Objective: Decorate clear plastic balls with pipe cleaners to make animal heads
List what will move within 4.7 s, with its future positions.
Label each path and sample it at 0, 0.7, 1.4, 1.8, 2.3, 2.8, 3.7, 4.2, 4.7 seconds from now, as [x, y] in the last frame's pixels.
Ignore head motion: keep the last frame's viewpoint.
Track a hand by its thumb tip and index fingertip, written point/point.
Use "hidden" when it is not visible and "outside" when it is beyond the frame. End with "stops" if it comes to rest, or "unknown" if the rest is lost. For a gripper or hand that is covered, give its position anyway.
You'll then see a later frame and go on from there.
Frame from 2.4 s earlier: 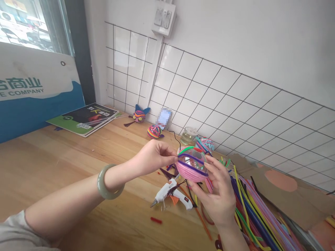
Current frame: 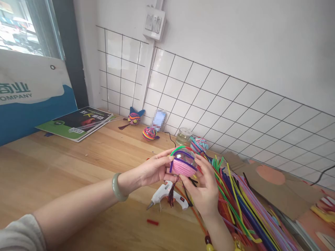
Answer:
clear plastic ball decorated as a pink animal head: [183, 162] [183, 162] [184, 165] [180, 161] [174, 157] [173, 156] [174, 156] [175, 156] [179, 161]
purple pipe cleaner: [181, 152] [180, 153] [181, 162] [178, 157] [171, 152] [170, 152] [171, 152] [172, 152] [176, 162]
left hand: [176, 158]/[181, 150] [173, 160]/[179, 150] [172, 165]/[180, 148] [169, 159]/[177, 146] [164, 155]/[172, 145] [163, 154]/[171, 144] [163, 153]/[171, 144] [165, 155]/[172, 144] [171, 162]/[176, 149]
right hand: [184, 175]/[194, 161] [183, 175]/[192, 162] [183, 179]/[197, 170] [181, 176]/[189, 164] [173, 180]/[181, 158] [171, 179]/[180, 159] [172, 178]/[180, 158] [176, 174]/[183, 159] [174, 176]/[182, 162]

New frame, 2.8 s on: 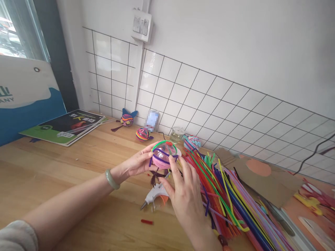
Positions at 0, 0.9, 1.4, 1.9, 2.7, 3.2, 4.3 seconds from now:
clear plastic ball decorated as a pink animal head: [164, 155] [165, 155] [166, 154] [170, 159] [171, 160] [173, 162] [172, 163]
purple pipe cleaner: [161, 151] [162, 151] [163, 151] [167, 161] [170, 160] [172, 161] [173, 161]
left hand: [154, 153]/[162, 143] [154, 153]/[162, 143] [157, 154]/[163, 143] [162, 161]/[167, 147] [162, 162]/[167, 147] [165, 163]/[171, 150] [172, 163]/[172, 151]
right hand: [162, 177]/[170, 157] [163, 177]/[170, 156] [167, 172]/[173, 157] [165, 174]/[172, 160] [194, 168]/[184, 167] [192, 167]/[187, 165] [177, 171]/[177, 161]

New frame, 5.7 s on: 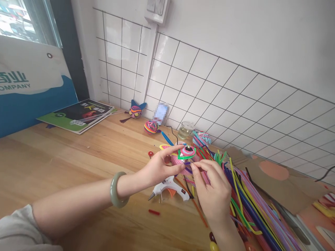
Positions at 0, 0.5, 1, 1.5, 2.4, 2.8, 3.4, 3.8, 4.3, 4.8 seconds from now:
clear plastic ball decorated as a pink animal head: [186, 158] [186, 158] [186, 158] [191, 157] [195, 171] [194, 167] [190, 161] [188, 154] [185, 151] [188, 155]
purple pipe cleaner: [187, 165] [187, 165] [188, 165] [189, 155] [192, 185] [190, 178] [189, 173] [186, 149] [183, 143] [185, 148]
left hand: [189, 168]/[186, 146] [188, 168]/[186, 146] [189, 168]/[187, 147] [183, 158]/[186, 142] [176, 173]/[189, 145] [177, 169]/[188, 144] [176, 171]/[186, 143] [180, 152]/[184, 141] [175, 146]/[183, 141] [178, 151]/[186, 143]
right hand: [194, 167]/[193, 167] [195, 167]/[193, 167] [197, 168]/[194, 169] [215, 163]/[214, 154] [189, 193]/[218, 158] [188, 185]/[214, 153] [191, 177]/[215, 150] [191, 166]/[206, 147] [192, 166]/[204, 149] [193, 168]/[199, 158]

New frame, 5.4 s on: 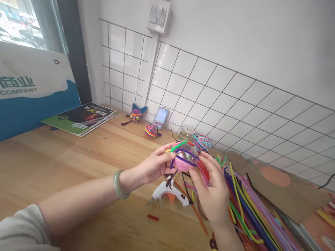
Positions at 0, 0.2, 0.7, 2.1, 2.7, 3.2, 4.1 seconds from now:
clear plastic ball decorated as a pink animal head: [184, 156] [179, 148] [173, 146] [186, 163] [185, 164] [183, 163] [170, 142]
purple pipe cleaner: [183, 151] [178, 145] [173, 141] [187, 169] [186, 169] [184, 168] [169, 136]
left hand: [178, 154]/[180, 144] [174, 149]/[173, 138] [170, 145]/[167, 136] [186, 172]/[187, 153] [186, 168]/[185, 152] [185, 168]/[184, 153] [165, 137]/[166, 133]
right hand: [193, 169]/[200, 157] [199, 168]/[204, 159] [179, 174]/[181, 168] [188, 166]/[203, 150] [187, 166]/[199, 152] [186, 165]/[196, 151] [197, 169]/[197, 161]

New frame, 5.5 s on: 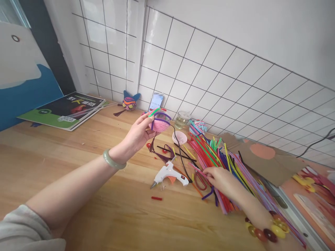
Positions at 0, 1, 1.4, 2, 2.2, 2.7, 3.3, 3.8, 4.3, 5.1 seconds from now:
clear plastic ball decorated as a pink animal head: [160, 121] [167, 128] [176, 133] [177, 134] [181, 135] [185, 135] [177, 141] [196, 140] [203, 139] [184, 136]
purple pipe cleaner: [160, 116] [166, 122] [177, 132] [183, 138] [188, 139] [189, 142] [185, 147] [194, 149] [204, 150] [190, 146]
red-handled scissors: [199, 176] [220, 185] [197, 150] [192, 146] [199, 146] [204, 144] [196, 150] [205, 151] [216, 154] [199, 153]
left hand: [155, 117]/[156, 113] [162, 124]/[163, 121] [173, 133]/[168, 124] [177, 141]/[169, 126] [180, 143]/[175, 127] [172, 135]/[163, 109] [167, 130]/[158, 102] [171, 141]/[161, 102] [187, 165]/[167, 105] [186, 148]/[163, 111]
right hand: [211, 174]/[204, 176] [209, 181]/[204, 176] [186, 145]/[194, 143] [178, 139]/[186, 127] [183, 138]/[191, 126] [191, 137]/[193, 124] [178, 148]/[194, 126] unknown

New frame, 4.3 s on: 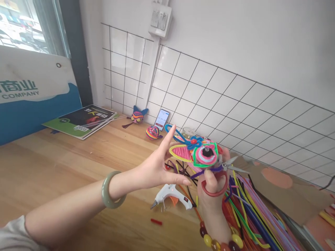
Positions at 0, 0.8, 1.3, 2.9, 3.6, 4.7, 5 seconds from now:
clear plastic ball decorated as a pink animal head: [207, 158] [188, 155] [183, 154] [185, 155] [179, 151] [177, 155] [173, 151]
purple pipe cleaner: [208, 171] [194, 165] [185, 163] [187, 159] [175, 152] [175, 153] [173, 149]
red-handled scissors: [220, 176] [202, 173] [200, 171] [203, 172] [196, 168] [197, 170] [206, 168]
left hand: [190, 185]/[173, 124] [190, 167]/[169, 128] [185, 163]/[167, 130] [190, 173]/[174, 137] [178, 147]/[178, 146] [187, 161]/[178, 146] [180, 158]/[169, 136]
right hand: [202, 165]/[223, 147] [189, 163]/[203, 148] [186, 159]/[192, 146] [197, 157]/[192, 147] [191, 158]/[191, 147] [181, 160]/[195, 146] [194, 159]/[200, 147]

